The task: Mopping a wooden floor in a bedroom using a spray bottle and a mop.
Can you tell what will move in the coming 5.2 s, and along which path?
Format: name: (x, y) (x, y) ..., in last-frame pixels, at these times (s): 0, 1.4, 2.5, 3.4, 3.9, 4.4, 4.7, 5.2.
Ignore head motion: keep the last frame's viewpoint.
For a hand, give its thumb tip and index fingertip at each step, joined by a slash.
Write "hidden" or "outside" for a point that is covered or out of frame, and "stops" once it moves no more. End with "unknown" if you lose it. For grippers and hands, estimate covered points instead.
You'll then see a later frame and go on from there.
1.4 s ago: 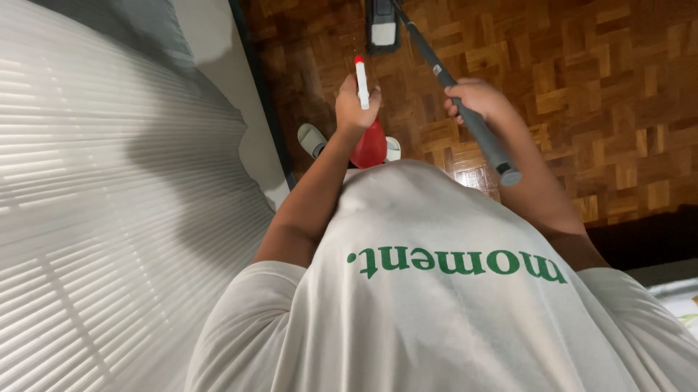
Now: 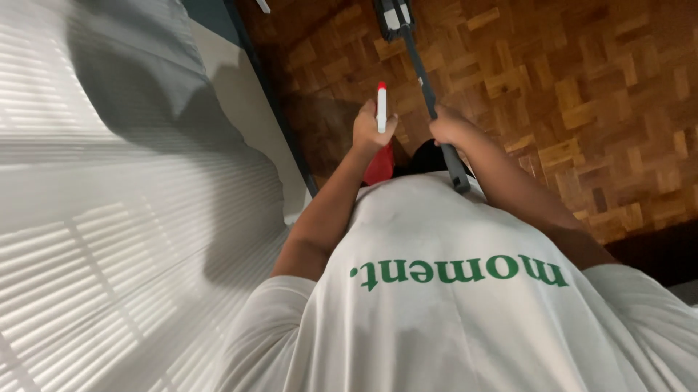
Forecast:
red spray bottle with white nozzle: (380, 157) (423, 150) (425, 186) (447, 131) (441, 163) (420, 192) (415, 190) (426, 151)
gray flat mop: (419, 70) outside (472, 51) outside outside (465, 86) (449, 85) (427, 32)
left hand: (397, 118)/(373, 101) (424, 108)/(413, 95) (427, 150)/(417, 140) (432, 92)/(419, 86) (436, 121)/(423, 114) (424, 154)/(413, 143) (420, 150)/(406, 140) (422, 111)/(411, 103)
right hand: (433, 124)/(437, 110) (476, 12)/(475, 20) (489, 75)/(485, 79) outside (487, 18)/(489, 22) (487, 117)/(483, 111) (466, 116)/(469, 111) (440, 58)/(444, 58)

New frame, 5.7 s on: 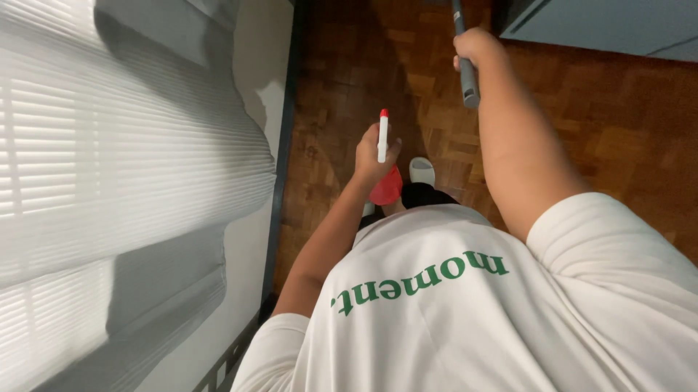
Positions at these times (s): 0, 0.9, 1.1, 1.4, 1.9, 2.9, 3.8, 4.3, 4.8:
red spray bottle with white nozzle: (386, 180) (355, 208) (344, 216) (340, 217) (350, 195) (354, 188) (308, 217) stops
gray flat mop: (459, 24) (426, 123) (415, 143) (411, 137) (420, 65) (437, 44) (361, 150) stops
left hand: (396, 144)/(389, 130) (374, 178)/(367, 161) (364, 186)/(358, 169) (357, 187)/(352, 171) (363, 163)/(358, 151) (359, 154)/(353, 145) (318, 181)/(315, 178) (309, 183)/(305, 159) (313, 186)/(312, 182)
right hand: (465, 43)/(461, 50) (426, 155)/(433, 164) (413, 180)/(421, 184) (411, 168)/(413, 173) (423, 84)/(423, 97) (443, 70)/(439, 83) (360, 192)/(370, 183) (359, 194)/(371, 185) (357, 203)/(368, 189)

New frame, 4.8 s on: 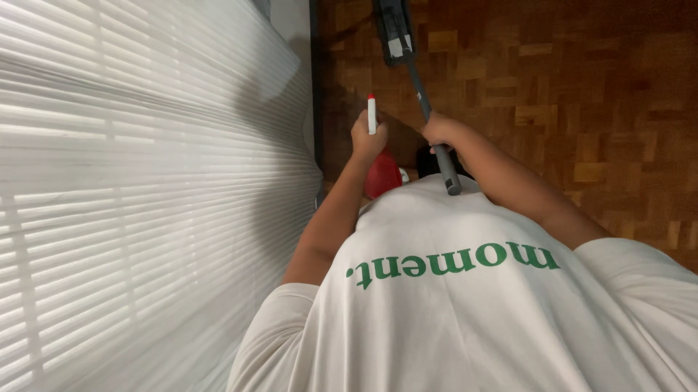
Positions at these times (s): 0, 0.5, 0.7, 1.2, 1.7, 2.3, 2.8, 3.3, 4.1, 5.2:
red spray bottle with white nozzle: (381, 163) (381, 170) (377, 169) (380, 154) (376, 125) (374, 124) (346, 149) (344, 148) (351, 133) (332, 164)
gray flat mop: (418, 85) (416, 84) (414, 76) (409, 21) outside outside (391, 44) (383, 32) outside (383, 37)
left hand: (379, 127)/(378, 123) (379, 132)/(381, 123) (373, 131)/(374, 124) (378, 120)/(376, 102) (366, 93)/(364, 78) (365, 96)/(364, 79) (352, 115)/(353, 98) (347, 113)/(347, 96) (341, 110)/(338, 92) (338, 134)/(343, 118)
right hand: (428, 138)/(433, 126) (424, 132)/(431, 121) (419, 117)/(427, 110) (416, 55)/(424, 54) outside (417, 0)/(422, 5) (406, 95)/(412, 86) (396, 74)/(402, 72) outside (388, 60)/(389, 67)

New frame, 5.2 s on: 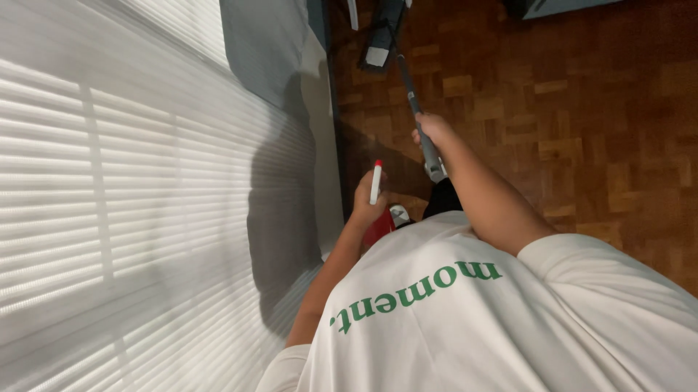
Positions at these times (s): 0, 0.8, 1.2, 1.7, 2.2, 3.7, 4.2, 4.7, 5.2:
red spray bottle with white nozzle: (378, 223) (393, 192) (379, 204) (375, 221) (374, 221) (379, 241) (407, 260) (436, 286) (436, 294)
gray flat mop: (410, 93) (411, 56) (410, 109) (393, 149) (371, 106) (395, 153) (435, 193) (461, 232) (458, 231)
left hand: (382, 193)/(386, 177) (390, 164)/(387, 147) (378, 171)/(376, 156) (376, 186)/(373, 170) (372, 186)/(369, 172) (381, 208)/(381, 194) (409, 228)/(406, 214) (439, 247)/(436, 241) (441, 255)/(440, 251)
right hand: (418, 113)/(418, 118) (419, 79)/(418, 95) (421, 141)/(426, 143) (409, 182)/(413, 175) (379, 125)/(381, 127) (410, 178)/(414, 176) (458, 220)/(457, 215) (487, 265)/(482, 256) (482, 264)/(480, 254)

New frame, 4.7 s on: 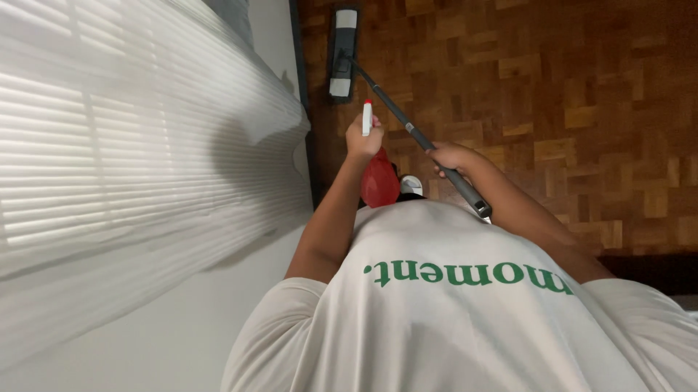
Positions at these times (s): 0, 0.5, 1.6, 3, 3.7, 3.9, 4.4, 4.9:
red spray bottle with white nozzle: (377, 170) (376, 176) (316, 125) (362, 142) (319, 117) (321, 129) (346, 170) (352, 198)
gray flat mop: (406, 122) (403, 123) (371, 14) (409, 52) outside outside (415, 56) (422, 110)
left hand: (379, 128)/(376, 122) (380, 134)/(379, 131) (314, 90)/(316, 77) (369, 107)/(369, 92) (324, 84)/(323, 68) (325, 94)/(324, 81) (347, 131)/(345, 123) (346, 159)/(346, 152)
right hand: (429, 152)/(427, 149) (426, 153)/(426, 149) (381, 31)/(385, 37) (414, 94)/(419, 88) (398, 12)/(393, 9) (399, 26)/(394, 19) (425, 88)/(432, 80) (437, 150)/(443, 138)

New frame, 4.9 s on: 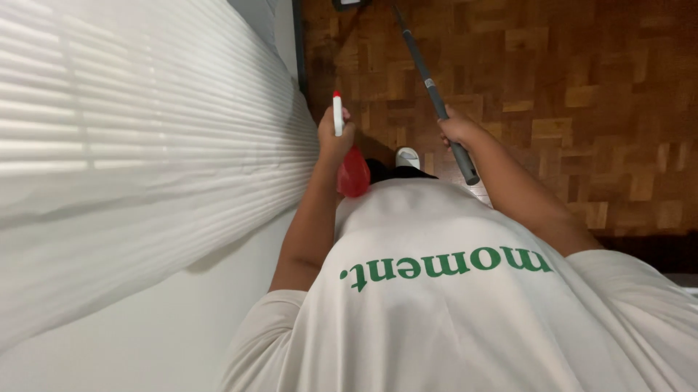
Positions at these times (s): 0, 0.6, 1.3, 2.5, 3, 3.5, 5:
red spray bottle with white nozzle: (351, 164) (326, 211) (321, 219) (333, 147) (334, 166) (328, 217) (335, 185)
gray flat mop: (426, 76) (409, 114) (379, 145) (361, 9) (367, 48) (374, 127) (363, 62)
left hand: (347, 123)/(347, 115) (326, 170)/(324, 166) (327, 181)/(327, 175) (327, 120)/(320, 100) (329, 134)/(324, 117) (328, 184)/(325, 170) (337, 155)/(339, 142)
right hand: (440, 120)/(446, 109) (418, 157)/(424, 147) (383, 193)/(393, 177) (360, 27)/(355, 18) (370, 74)/(375, 61) (382, 163)/(390, 152) (360, 82)/(369, 73)

